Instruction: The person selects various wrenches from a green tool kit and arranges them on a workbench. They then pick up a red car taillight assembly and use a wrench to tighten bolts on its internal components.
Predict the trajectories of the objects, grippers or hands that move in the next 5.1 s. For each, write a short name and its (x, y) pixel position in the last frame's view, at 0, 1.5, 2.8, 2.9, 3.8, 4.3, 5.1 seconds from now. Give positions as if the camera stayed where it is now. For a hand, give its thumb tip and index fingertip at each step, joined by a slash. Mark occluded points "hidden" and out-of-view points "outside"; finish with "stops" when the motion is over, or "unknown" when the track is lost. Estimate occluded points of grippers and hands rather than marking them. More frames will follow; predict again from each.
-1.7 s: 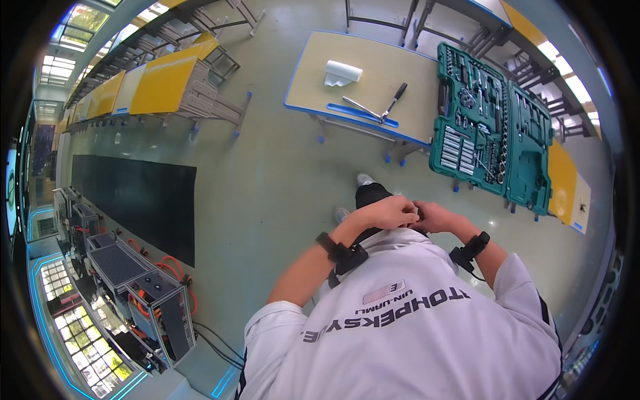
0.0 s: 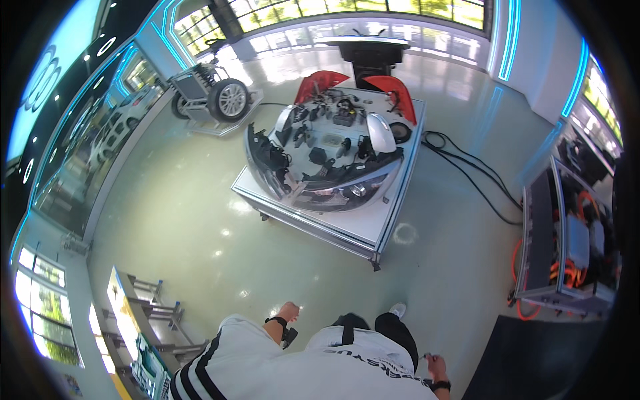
black-handled ratchet wrench: (429, 361) (455, 48) (480, 59) (484, 64) (433, 210) (303, 256) (186, 310)
chrome socket extension bar: hidden (453, 54) (482, 70) (486, 76) (448, 234) (302, 280) (184, 327)
left hand: (289, 314)/(290, 316) (451, 83)/(451, 90) (476, 93)/(477, 100) (475, 99)/(477, 106) (518, 268)/(519, 272) (359, 384)/(359, 386) (192, 396)/(193, 396)
right hand: (422, 355)/(425, 360) (457, 72)/(460, 76) (469, 89)/(472, 91) (470, 93)/(473, 94) (425, 238)/(418, 245) (308, 263)/(312, 257) (205, 307)/(210, 305)

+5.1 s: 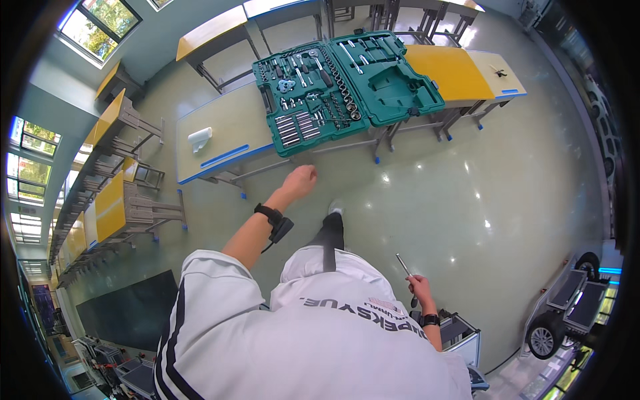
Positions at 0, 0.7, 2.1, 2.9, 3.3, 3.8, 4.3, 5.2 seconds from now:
black-handled ratchet wrench: (415, 294) hidden hidden (485, 158) (495, 141) (481, 228) (455, 302) (309, 398)
chrome socket extension bar: (404, 266) hidden hidden (467, 137) (482, 125) (481, 208) (456, 284) outside
small chrome combination wrench: (331, 121) (339, 116) (317, 70) (408, 80) (488, 94) (503, 194) (438, 309) outside
left hand: (314, 178)/(314, 175) (322, 129)/(322, 127) (322, 86)/(326, 86) (403, 101)/(400, 101) (476, 113)/(472, 119) (485, 201)/(478, 203) (444, 286)/(442, 287) outside
right hand: (409, 277)/(407, 282) (447, 251)/(445, 257) (451, 212)/(450, 218) (478, 145)/(474, 144) (494, 131)/(488, 131) (493, 214)/(489, 212) (459, 301)/(457, 296) outside/(306, 398)

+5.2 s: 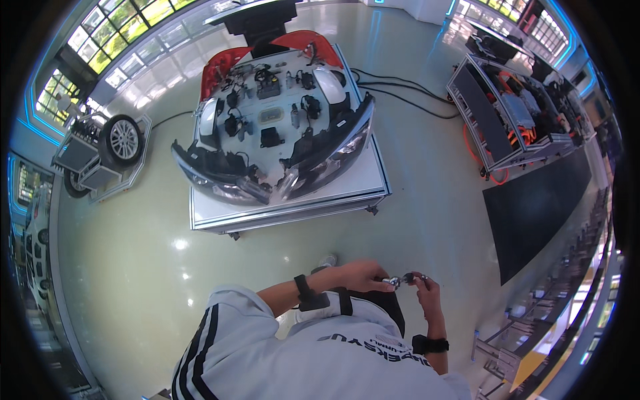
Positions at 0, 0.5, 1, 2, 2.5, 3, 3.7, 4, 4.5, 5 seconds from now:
black-handled ratchet wrench: (409, 280) (464, 186) (471, 95) outside (390, 24) (340, 50) hidden hidden hidden (399, 77)
chrome socket extension bar: (388, 281) (455, 171) (461, 93) (383, 68) (354, 63) (376, 59) (423, 52) (423, 49) (450, 70) (441, 97)
small chrome combination wrench: (423, 281) (477, 204) (464, 101) outside (383, 19) hidden hidden hidden hidden hidden
left hand: (388, 286)/(382, 284) (463, 164)/(461, 174) (469, 93)/(465, 99) (385, 40)/(386, 46) (343, 63)/(345, 65) (375, 62)/(376, 63) (433, 49)/(431, 52) (433, 47)/(430, 49) (458, 83)/(454, 82) (429, 99)/(424, 100)
right hand: (418, 278)/(412, 276) (474, 183)/(470, 188) (471, 93)/(468, 95) outside (380, 21)/(383, 24) (330, 49)/(332, 51) (323, 62)/(322, 63) (328, 64)/(327, 64) (349, 56)/(351, 54) (403, 71)/(399, 80)

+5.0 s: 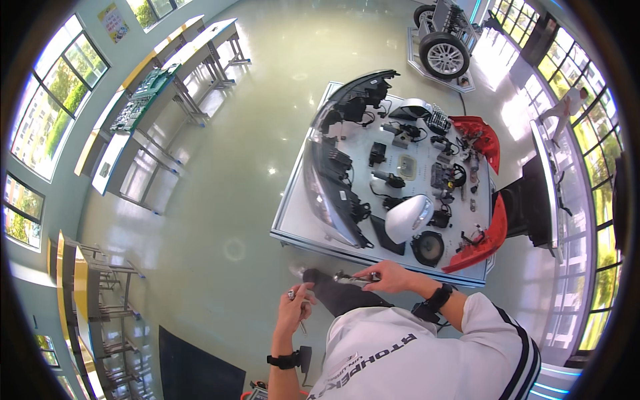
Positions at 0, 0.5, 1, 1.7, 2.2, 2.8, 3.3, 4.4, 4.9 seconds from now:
black-handled ratchet wrench: (360, 277) (182, 221) (156, 153) (139, 102) (129, 106) (130, 107) (130, 107) (130, 107) hidden
chrome socket extension bar: (299, 314) (165, 235) (141, 165) (123, 134) (137, 140) (128, 125) (128, 122) (123, 118) hidden
small chrome combination wrench: hidden (198, 188) hidden hidden hidden (140, 99) (185, 76) (192, 100) (208, 109)
left hand: (301, 287)/(310, 287) (169, 228)/(177, 232) (145, 159)/(150, 159) (126, 125)/(128, 129) (135, 142)/(138, 141) (125, 124)/(128, 126) (126, 119)/(125, 123) (125, 121)/(126, 118) (130, 120)/(129, 118)
right hand: (366, 289)/(356, 276) (184, 221)/(179, 220) (155, 149)/(159, 155) (140, 102)/(141, 103) (130, 107)/(130, 105) (140, 99)/(139, 100) (183, 77)/(185, 78) (191, 100)/(192, 102) (205, 110)/(207, 111)

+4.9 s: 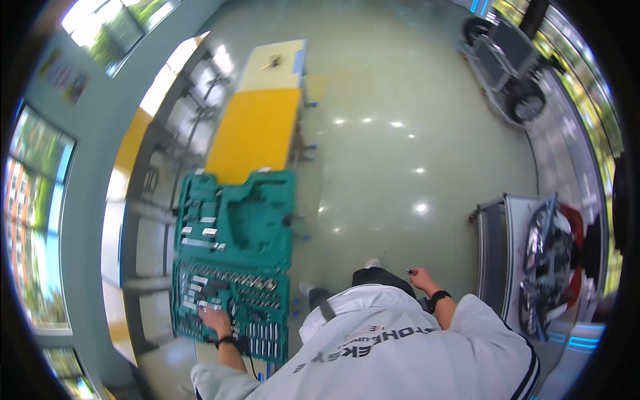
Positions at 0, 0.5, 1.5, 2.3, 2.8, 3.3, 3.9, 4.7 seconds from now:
black rack of chrome wrenches: hidden hidden (559, 210) (559, 210) (559, 210) (559, 213) (569, 210) (598, 161)
left hand: (218, 312)/(212, 307) (315, 255)/(309, 252) (516, 131)/(514, 133) (550, 133)/(548, 133) (566, 144)/(564, 145) (573, 133)/(571, 133) (578, 158)/(577, 160) (593, 173)/(590, 171)
right hand: (410, 276)/(409, 275) (450, 280)/(445, 285) (507, 208)/(503, 211) (554, 199)/(552, 198) (546, 207)/(540, 204) (548, 209)/(544, 206) (558, 210)/(555, 211) (592, 167)/(590, 168)

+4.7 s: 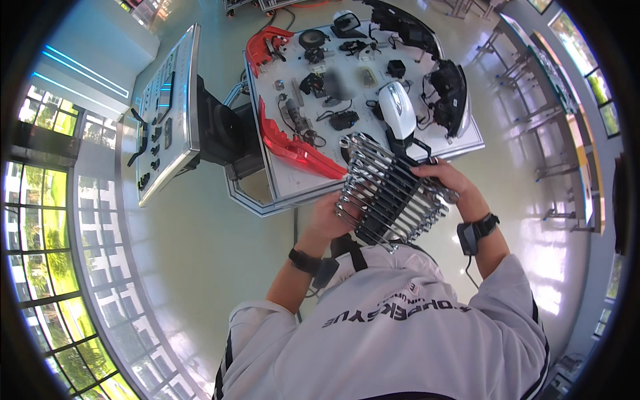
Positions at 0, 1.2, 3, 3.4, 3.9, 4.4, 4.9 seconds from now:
small chrome combination wrench: hidden hidden (490, 203) (475, 217) (468, 218) (465, 222) (464, 223)
black rack of chrome wrenches: (390, 194) (484, 248) (482, 182) (482, 193) (478, 200) (478, 202) (490, 206)
left hand: (335, 188)/(363, 187) (427, 183)/(446, 211) (453, 181)/(446, 169) (454, 191)/(444, 177) (451, 199)/(445, 183) (448, 201)/(446, 189) (454, 208)/(453, 191)
right hand: (415, 169)/(411, 173) (484, 222)/(480, 226) (516, 205)/(501, 202) (496, 221)/(491, 215) (494, 227)/(489, 221) (485, 233)/(481, 224) (481, 229)/(483, 224)

